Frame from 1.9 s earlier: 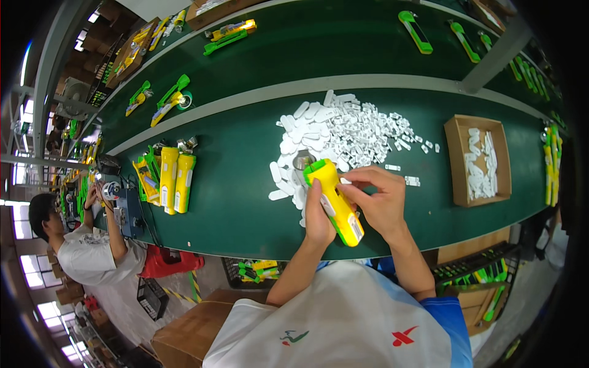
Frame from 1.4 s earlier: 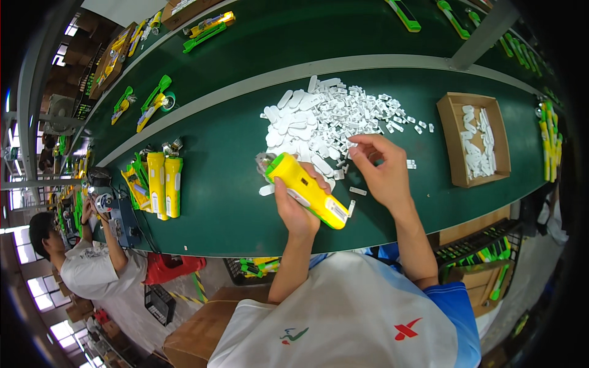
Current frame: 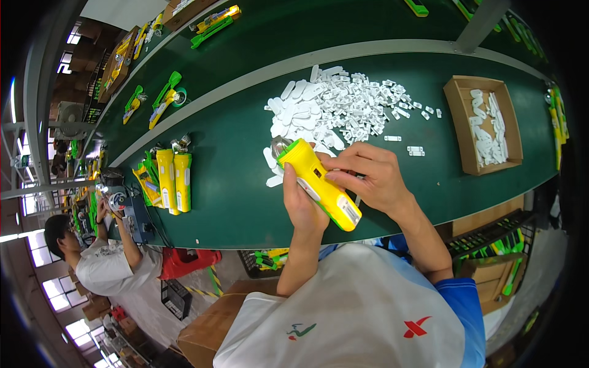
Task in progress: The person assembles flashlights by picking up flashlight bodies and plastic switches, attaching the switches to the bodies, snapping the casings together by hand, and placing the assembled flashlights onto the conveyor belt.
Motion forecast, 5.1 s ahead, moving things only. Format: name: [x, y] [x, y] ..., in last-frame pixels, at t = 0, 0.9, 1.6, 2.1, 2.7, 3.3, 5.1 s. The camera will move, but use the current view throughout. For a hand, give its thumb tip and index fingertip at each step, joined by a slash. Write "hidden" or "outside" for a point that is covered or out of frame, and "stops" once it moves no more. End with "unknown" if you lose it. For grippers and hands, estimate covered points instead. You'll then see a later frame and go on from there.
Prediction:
yellow and green flashlight: [318, 185] [322, 190] [331, 192] [350, 193] [349, 192] [324, 161] [344, 127]
small white switch: hidden [331, 182] [338, 181] [355, 185] hidden hidden hidden
left hand: [279, 164]/[312, 145] [292, 163]/[331, 149] [298, 162]/[337, 153] [322, 161]/[357, 157] [319, 159]/[358, 153] [325, 140]/[320, 129] [322, 116]/[318, 101]
right hand: [334, 178]/[328, 161] [337, 185]/[332, 176] [341, 186]/[339, 176] [355, 188]/[346, 148] [352, 182]/[343, 142] [345, 193]/[347, 159] [375, 135]/[351, 145]

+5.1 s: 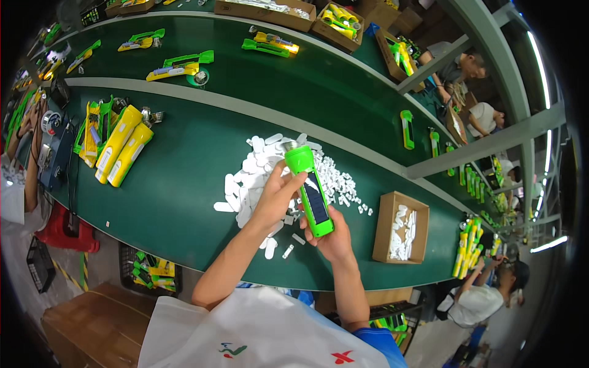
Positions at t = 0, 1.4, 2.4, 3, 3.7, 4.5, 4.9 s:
yellow and green flashlight: [310, 190] [379, 105] [406, 130] stops
yellow and green flashlight: [179, 67] [185, 68] [293, 197] [298, 218] [267, 208] [229, 213] [246, 199]
left hand: [301, 175]/[299, 161] [179, 78]/[179, 62] [239, 186]/[234, 173] [230, 183]/[250, 179] [257, 209]/[257, 188] [215, 205]/[235, 200] [231, 190]/[248, 190]
right hand: [328, 207]/[304, 205] [373, 120]/[379, 120] [302, 184]/[274, 175] [307, 203]/[270, 197] [278, 192]/[261, 183] [277, 214]/[283, 214] [295, 221]/[290, 210]

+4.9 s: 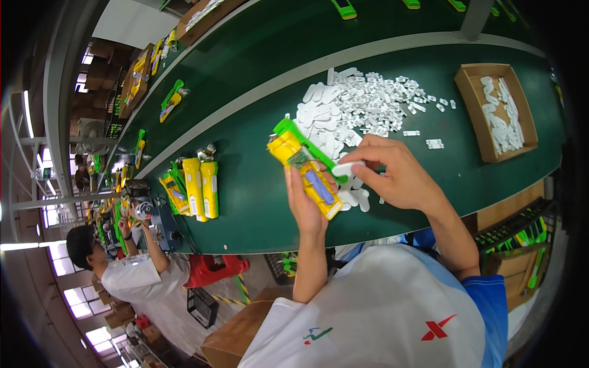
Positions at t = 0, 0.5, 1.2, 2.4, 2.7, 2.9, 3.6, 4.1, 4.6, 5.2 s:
yellow and green flashlight: [306, 171] [321, 162] [334, 161] [324, 161] [325, 160] [322, 158] [311, 155] [323, 138] [341, 144] [352, 144]
white oval plastic cover: [348, 169] [346, 167] [330, 141] [307, 158] [307, 160] [306, 160] [303, 161] [326, 149] [339, 152] [351, 158]
left hand: [288, 171]/[306, 160] [299, 161]/[318, 148] [312, 159]/[328, 142] [308, 163]/[330, 148] [305, 159]/[313, 142] [307, 159]/[314, 143] [302, 155]/[299, 139] [327, 139]/[319, 129] [351, 137]/[327, 133] [356, 153]/[332, 133]
right hand: [357, 169]/[346, 159] [347, 164]/[351, 150] [330, 134]/[327, 122] [344, 152]/[340, 133] [343, 157]/[341, 148] [345, 155]/[343, 149] [336, 168]/[327, 141] [353, 163]/[345, 136] [365, 170]/[359, 146] [360, 186]/[362, 149]

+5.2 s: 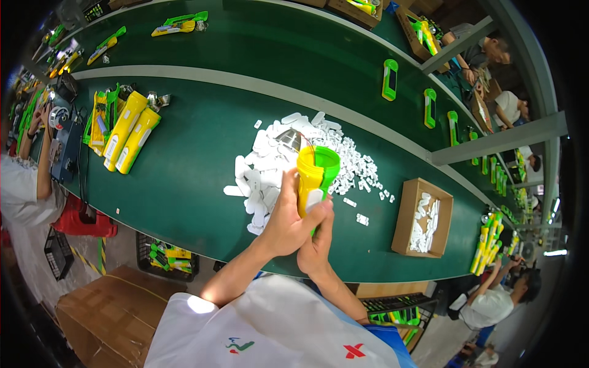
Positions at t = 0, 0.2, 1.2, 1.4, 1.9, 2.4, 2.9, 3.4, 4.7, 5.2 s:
yellow and green flashlight: [315, 187] [292, 197] [268, 246] [265, 250] [268, 245] [279, 242] [282, 243] [285, 243] [286, 239] [297, 237]
white oval plastic cover: [314, 200] [289, 196] [255, 236] [253, 245] [257, 233] [272, 233] [274, 235] [278, 236] [278, 232] [293, 239]
small white switch: hidden hidden hidden [311, 221] [311, 207] [293, 228] [291, 226] [296, 225] [297, 226] hidden
left hand: [322, 199]/[308, 169] [316, 193]/[297, 158] [253, 204]/[283, 207] [244, 210]/[277, 211] [258, 202]/[290, 207] [272, 203]/[300, 206] [269, 204]/[293, 204] [273, 204]/[297, 205] [276, 203]/[297, 208] [294, 206]/[289, 182]
right hand: [296, 223]/[314, 194] [282, 235]/[304, 202] [344, 217]/[345, 213] [316, 223]/[318, 215] [311, 213]/[313, 207] [295, 232]/[299, 225] [288, 238]/[294, 230] [291, 238]/[296, 231] [299, 242]/[303, 228] [311, 227]/[290, 218]

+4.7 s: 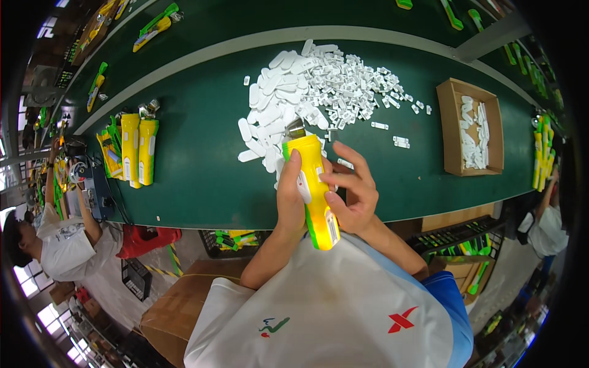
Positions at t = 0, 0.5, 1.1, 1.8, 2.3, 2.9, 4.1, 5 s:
yellow and green flashlight: [313, 191] [325, 186] [327, 188] [331, 185] [336, 181] [320, 143] [324, 127] [324, 132]
white oval plastic cover: [303, 187] [320, 189] [322, 189] [333, 181] hidden hidden hidden hidden
small white switch: [320, 174] hidden hidden hidden hidden [317, 138] [318, 110] hidden
left hand: [289, 156]/[316, 153] [307, 153]/[298, 128] [288, 135]/[293, 136] [299, 133]/[288, 129] [285, 123]/[288, 119] [324, 134]/[324, 119] [292, 114]/[326, 92] [308, 115]/[329, 103]
right hand: [329, 191]/[327, 174] [336, 170]/[311, 167] [339, 169]/[312, 169] [335, 184]/[311, 170] [353, 171]/[307, 170] [333, 185]/[351, 136] [342, 185]/[332, 162] [353, 166]/[363, 207]

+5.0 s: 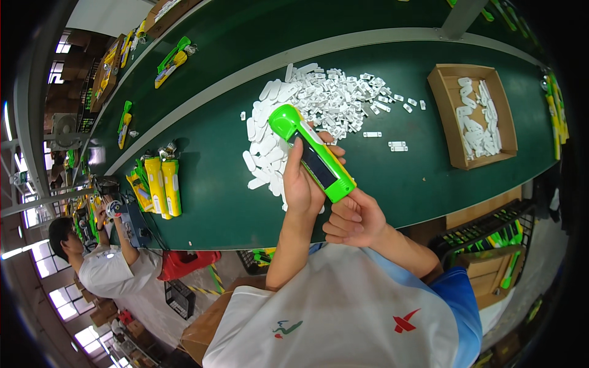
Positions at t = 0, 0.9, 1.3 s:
yellow and green flashlight: [312, 154] [307, 50] outside
left hand: [294, 141]/[314, 125] [315, 38]/[313, 44] outside
right hand: [347, 181]/[359, 219] [393, 281]/[351, 300] [534, 236]/[531, 243]

